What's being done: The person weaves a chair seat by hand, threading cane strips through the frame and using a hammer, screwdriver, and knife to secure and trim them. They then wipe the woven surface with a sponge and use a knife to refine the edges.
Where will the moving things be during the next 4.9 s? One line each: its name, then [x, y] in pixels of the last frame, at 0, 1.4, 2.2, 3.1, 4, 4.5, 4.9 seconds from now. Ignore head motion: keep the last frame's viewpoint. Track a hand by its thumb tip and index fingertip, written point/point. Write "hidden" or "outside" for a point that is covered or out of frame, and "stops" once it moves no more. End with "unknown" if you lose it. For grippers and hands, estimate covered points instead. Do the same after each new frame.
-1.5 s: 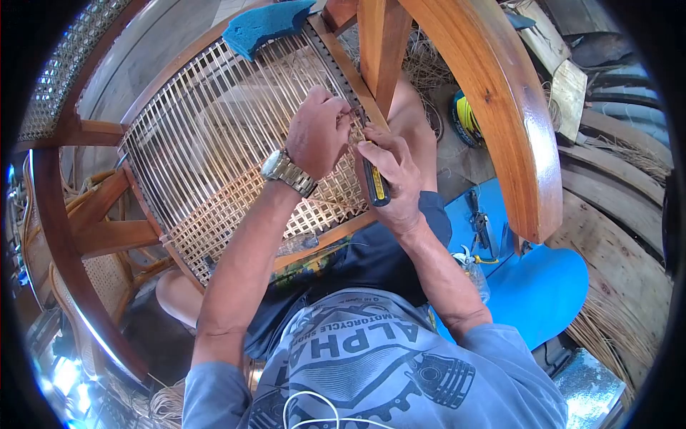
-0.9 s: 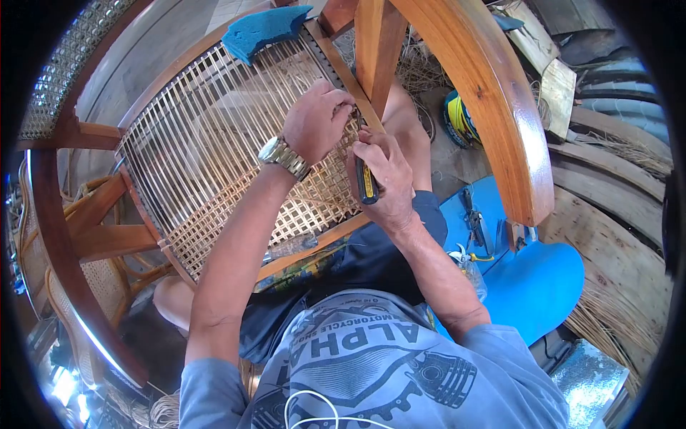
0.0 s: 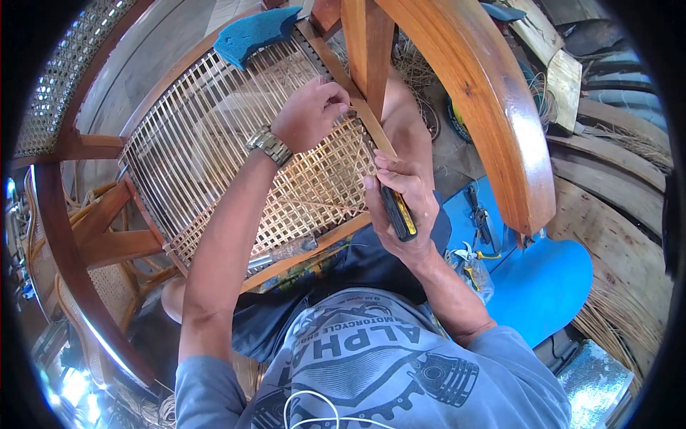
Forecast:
black and yellow screwdriver: [394, 206] [471, 237] hidden hidden [465, 232] stops
steel-bladed knife: hidden [489, 232] [477, 222] hidden [494, 234] [490, 230] [490, 230]
right hand: [368, 182]/[380, 174] [461, 250]/[471, 247] [467, 223]/[477, 217] [369, 108]/[373, 107] [493, 260]/[502, 253] [476, 273]/[484, 254] [466, 278]/[478, 255]

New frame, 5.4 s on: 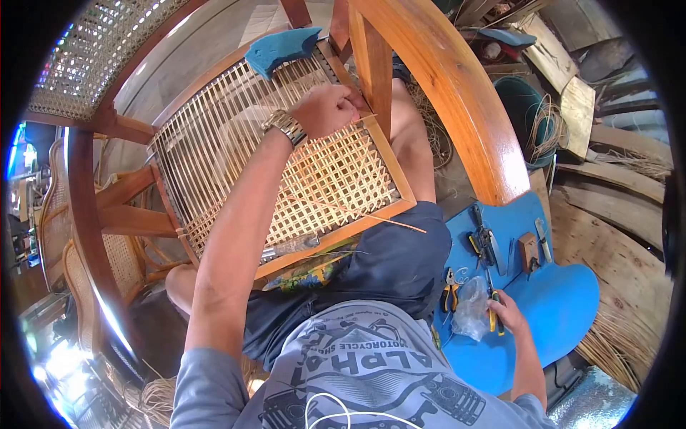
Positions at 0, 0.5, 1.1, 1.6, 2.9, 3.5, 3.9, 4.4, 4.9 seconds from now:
yellow-handled pruning shears: [494, 304] [442, 177] [406, 140] [472, 257] [481, 256] stops
thin cane strip: [362, 117] [365, 117] [363, 118] [343, 108] [362, 121] [362, 119] [362, 123] [363, 112] [360, 119]
left hand: [354, 113]/[355, 108] [360, 124]/[356, 112] [360, 124]/[353, 108] [341, 109]/[345, 91] [356, 125]/[353, 118] [354, 120]/[352, 116] [357, 121]/[355, 116] [356, 120]/[353, 117] [360, 121]/[351, 123]
right hand: [492, 303]/[489, 293] [446, 183]/[446, 194] [409, 157]/[423, 159] [469, 270]/[486, 246] [381, 141]/[374, 116] [374, 142]/[369, 112] [370, 142]/[365, 115] [396, 135]/[392, 117] [400, 133]/[391, 123]

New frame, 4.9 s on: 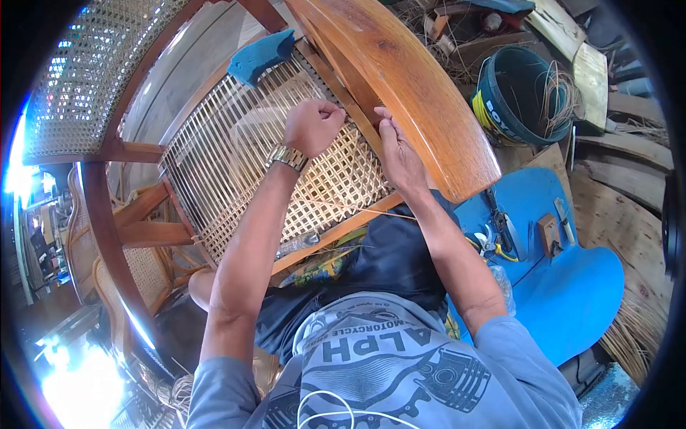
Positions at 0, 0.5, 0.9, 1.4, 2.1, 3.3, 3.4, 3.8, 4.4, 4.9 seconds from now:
left hand: [344, 115]/[338, 118] [334, 122]/[333, 123] [332, 132]/[329, 122] [330, 133]/[331, 120] [334, 114]/[333, 117] [343, 116]/[334, 116] [345, 112]/[337, 111] [338, 112]/[329, 120] [340, 115]/[333, 121] [347, 118]/[349, 108]
right hand: [385, 122]/[378, 113] [377, 130]/[367, 114] [358, 129]/[344, 108] [362, 131]/[346, 117] [348, 126]/[346, 116] [346, 113]/[346, 111] [338, 97]/[339, 94] [349, 109]/[353, 104] [346, 111]/[345, 107] [349, 116]/[342, 111]

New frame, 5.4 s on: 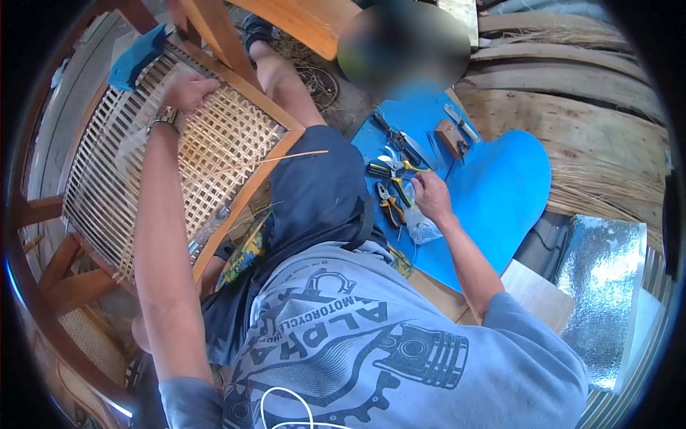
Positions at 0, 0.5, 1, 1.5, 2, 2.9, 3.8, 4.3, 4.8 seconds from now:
yellow-handled pruning shears: [398, 168] [398, 168] [398, 168] [398, 168] [422, 154] [424, 146] stops
small clear plastic bag: [420, 222] [420, 222] [425, 207] [438, 208] [425, 217] [446, 184] [432, 184] stops
left hand: [218, 84]/[207, 98] [212, 85]/[203, 97] [205, 90]/[202, 92] [204, 92]/[203, 91] [202, 94]/[204, 92] [201, 100]/[206, 93] [207, 100]/[214, 91] [125, 174]/[116, 166] [189, 248]/[176, 236]
right hand: [413, 179]/[417, 177] [429, 176]/[432, 171] [418, 205]/[418, 199] [400, 197]/[407, 188] [419, 184]/[425, 176] [427, 209]/[431, 200] [376, 217]/[373, 231] [393, 214]/[387, 221] [257, 219]/[247, 194]

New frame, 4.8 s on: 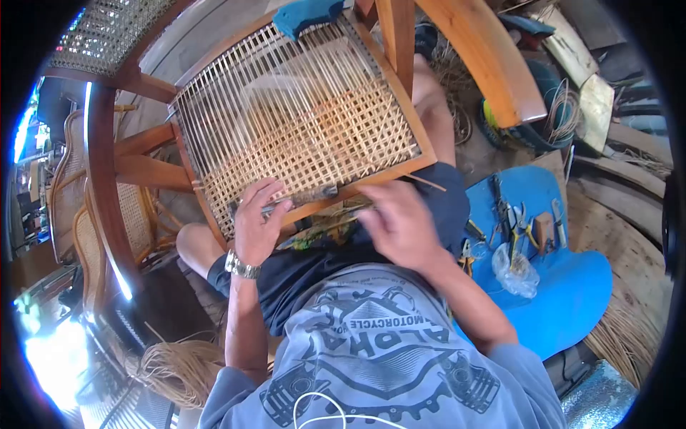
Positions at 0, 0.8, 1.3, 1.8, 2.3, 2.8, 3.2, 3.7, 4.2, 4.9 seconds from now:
metal-shafted hammer: [292, 202] [467, 131] [431, 100] [436, 101] [489, 189] [491, 213] [494, 221] [496, 233] [492, 234] [494, 239]
left hand: [286, 203]/[279, 186] [366, 86]/[367, 77] [368, 86]/[369, 82] [367, 91]/[369, 83] [360, 87]/[358, 70] [387, 110]/[369, 81] [380, 104]/[369, 79] [380, 64]/[379, 58] [336, 39]/[325, 36] [415, 173]/[396, 123]
right hand: [364, 216]/[368, 191] [465, 157]/[468, 139] [442, 123]/[442, 97] [444, 125]/[443, 100] [482, 211]/[479, 209] [488, 233]/[484, 235] [490, 242]/[486, 246] [486, 254]/[490, 263] [482, 253]/[488, 256] [480, 258]/[487, 261]

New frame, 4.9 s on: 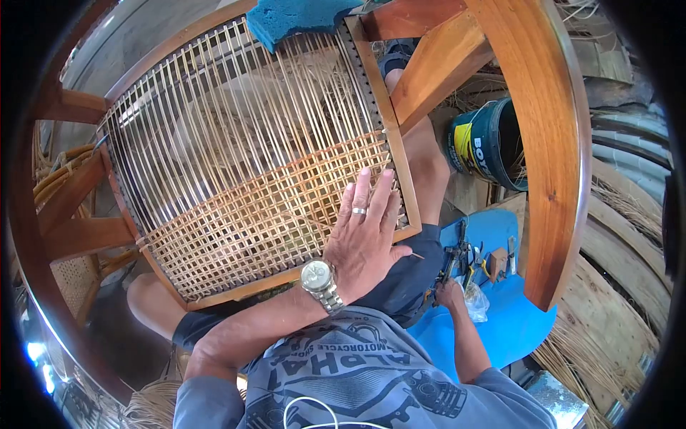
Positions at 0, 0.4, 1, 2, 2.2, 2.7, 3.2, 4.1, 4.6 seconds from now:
blue sponge: [295, 17] [295, 17] [295, 17] [295, 17] [295, 17] [295, 17] [295, 17] [253, 16] [216, 193]
small clear plastic bag: [475, 301] [475, 301] [465, 301] [496, 325] [496, 325] [496, 325] [496, 325] hidden hidden
left hand: [404, 252]/[391, 195] [378, 169]/[360, 130] [336, 262]/[334, 241] [366, 311]/[367, 308] [355, 297]/[354, 291] [302, 282]/[299, 275] [272, 285]/[265, 276] [152, 278]/[144, 272] [141, 255]/[133, 240]
right hand: [436, 285]/[442, 287] [435, 287]/[441, 288] [467, 281]/[470, 281] [481, 278]/[478, 275] [498, 245]/[494, 239] [483, 297]/[494, 293] [465, 274]/[466, 266] [261, 23]/outside [221, 194]/[231, 167]

